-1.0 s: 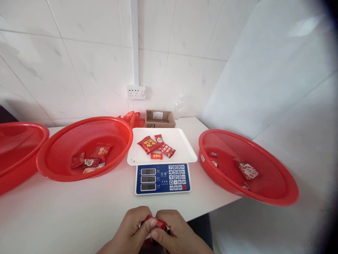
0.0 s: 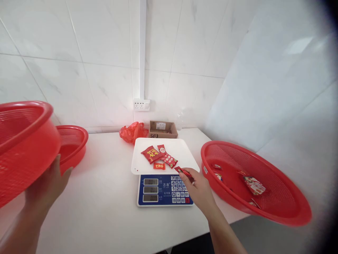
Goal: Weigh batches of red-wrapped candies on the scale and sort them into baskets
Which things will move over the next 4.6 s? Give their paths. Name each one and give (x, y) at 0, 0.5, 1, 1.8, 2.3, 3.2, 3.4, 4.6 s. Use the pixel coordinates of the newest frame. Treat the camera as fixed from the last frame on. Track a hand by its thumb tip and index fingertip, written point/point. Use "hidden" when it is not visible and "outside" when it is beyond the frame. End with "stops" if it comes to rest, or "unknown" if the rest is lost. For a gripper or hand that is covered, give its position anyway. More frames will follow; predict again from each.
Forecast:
red plastic basket: (69, 147) (67, 159) (94, 156) stops
small red candy: (183, 174) (179, 154) (177, 152) (149, 184) (148, 177) (151, 178) (154, 182) (147, 176)
red packet with white pattern: (170, 160) (170, 160) (170, 160) (165, 159) (115, 150) (76, 168) stops
red packet with white circle: (162, 149) (162, 149) (162, 149) (162, 149) (160, 148) (158, 147) (160, 149) (87, 166)
small orange-red candy with yellow text: (159, 166) (159, 166) (159, 166) (159, 166) (159, 166) (159, 166) (159, 166) (92, 162)
left hand: (74, 164)/(67, 155) (108, 173)/(102, 163) (129, 188)/(131, 183) (145, 177)/(145, 171) (142, 179)/(142, 167) (144, 177)/(146, 168) (148, 183)/(149, 173) (143, 175)/(143, 165)
right hand: (181, 172)/(179, 172) (178, 155)/(175, 151) (168, 150)/(175, 156) (166, 162)/(165, 153) (140, 137)/(142, 124) (155, 149)/(155, 142) (162, 154)/(158, 149) (132, 157)/(126, 148)

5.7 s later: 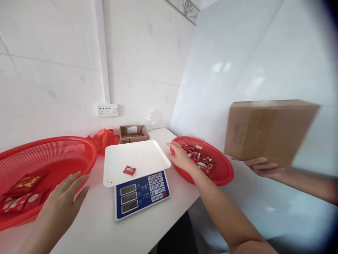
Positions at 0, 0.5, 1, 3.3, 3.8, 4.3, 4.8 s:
left hand: (86, 186)/(89, 177) (130, 177)/(129, 165) (124, 179)/(125, 167) (59, 163)/(69, 158) (71, 163)/(77, 158) (81, 163)/(85, 158) (90, 163)/(93, 159)
right hand: (166, 153)/(165, 144) (192, 174)/(190, 156) (197, 161)/(192, 158) unknown

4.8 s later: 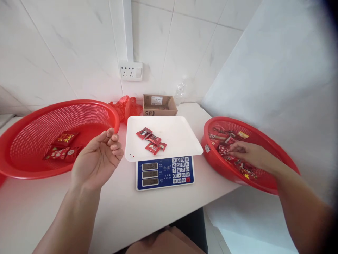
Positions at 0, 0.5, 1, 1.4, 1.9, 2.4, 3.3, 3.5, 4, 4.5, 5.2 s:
red packet with golden picture: hidden (217, 130) (161, 130) (162, 130) (162, 130) (162, 130) hidden hidden hidden hidden hidden
left hand: (108, 135)/(110, 131) (104, 134)/(105, 130) (95, 134)/(94, 130) (90, 134)/(89, 130) (85, 136)/(83, 132) (89, 136)/(86, 131) (93, 139)/(87, 130) (98, 140)/(95, 131) (97, 137)/(96, 132) (96, 139)/(94, 134) (94, 139)/(92, 135)
right hand: (231, 153)/(231, 153) (222, 128)/(220, 125) (177, 127)/(174, 123) (228, 139)/(227, 134) (219, 155)/(216, 152) (209, 146)/(205, 140) (243, 127)/(238, 120) (229, 142)/(224, 133) (212, 150)/(211, 147) unknown

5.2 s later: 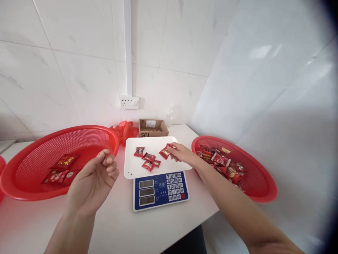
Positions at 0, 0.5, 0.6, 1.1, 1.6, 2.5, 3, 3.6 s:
handful of small red candies: (151, 162) (153, 164) (153, 164) (154, 157) stops
left hand: (105, 156)/(105, 153) (102, 155)/(101, 153) (101, 155)/(101, 153) (104, 155)/(105, 152) (66, 182)/(68, 175) (101, 185)/(100, 169) (91, 183)/(91, 174) (92, 187)/(90, 177)
right hand: (167, 147)/(168, 149) (135, 168)/(133, 154) (137, 162)/(137, 155) (153, 164)/(151, 148) (206, 169)/(204, 162) (202, 173)/(201, 163) (207, 166)/(199, 161) (189, 160)/(184, 149)

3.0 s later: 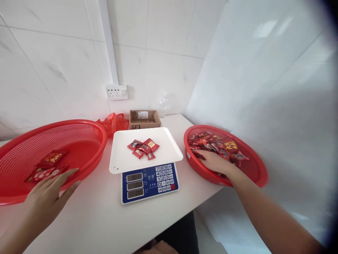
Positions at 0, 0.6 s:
right hand: (198, 157)/(191, 152) (178, 152)/(173, 141)

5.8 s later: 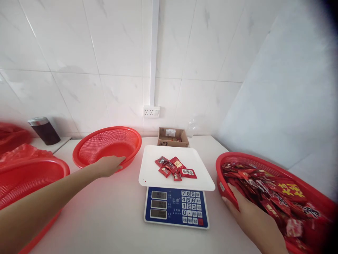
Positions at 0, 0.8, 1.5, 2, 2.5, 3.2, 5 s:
red candy with black-and-white picture: (162, 162) (166, 167) (137, 160) (116, 155) (116, 155) hidden hidden
handful of small red candies: (172, 169) (172, 169) (172, 169) (183, 172) (177, 153) hidden (113, 158)
red candy with white label: (188, 173) (188, 173) (188, 173) (189, 173) (180, 151) (126, 156) (126, 156)
left hand: (123, 168)/(123, 162) (173, 177)/(173, 159) (136, 142)/(136, 138) (193, 180)/(190, 168) (177, 156)/(176, 154) (134, 144)/(132, 138) unknown
right hand: (228, 196)/(228, 185) (229, 196)/(229, 185) (229, 196)/(230, 185) (230, 197)/(229, 185) (230, 197)/(230, 185) (229, 196)/(229, 186) (260, 198)/(252, 189)

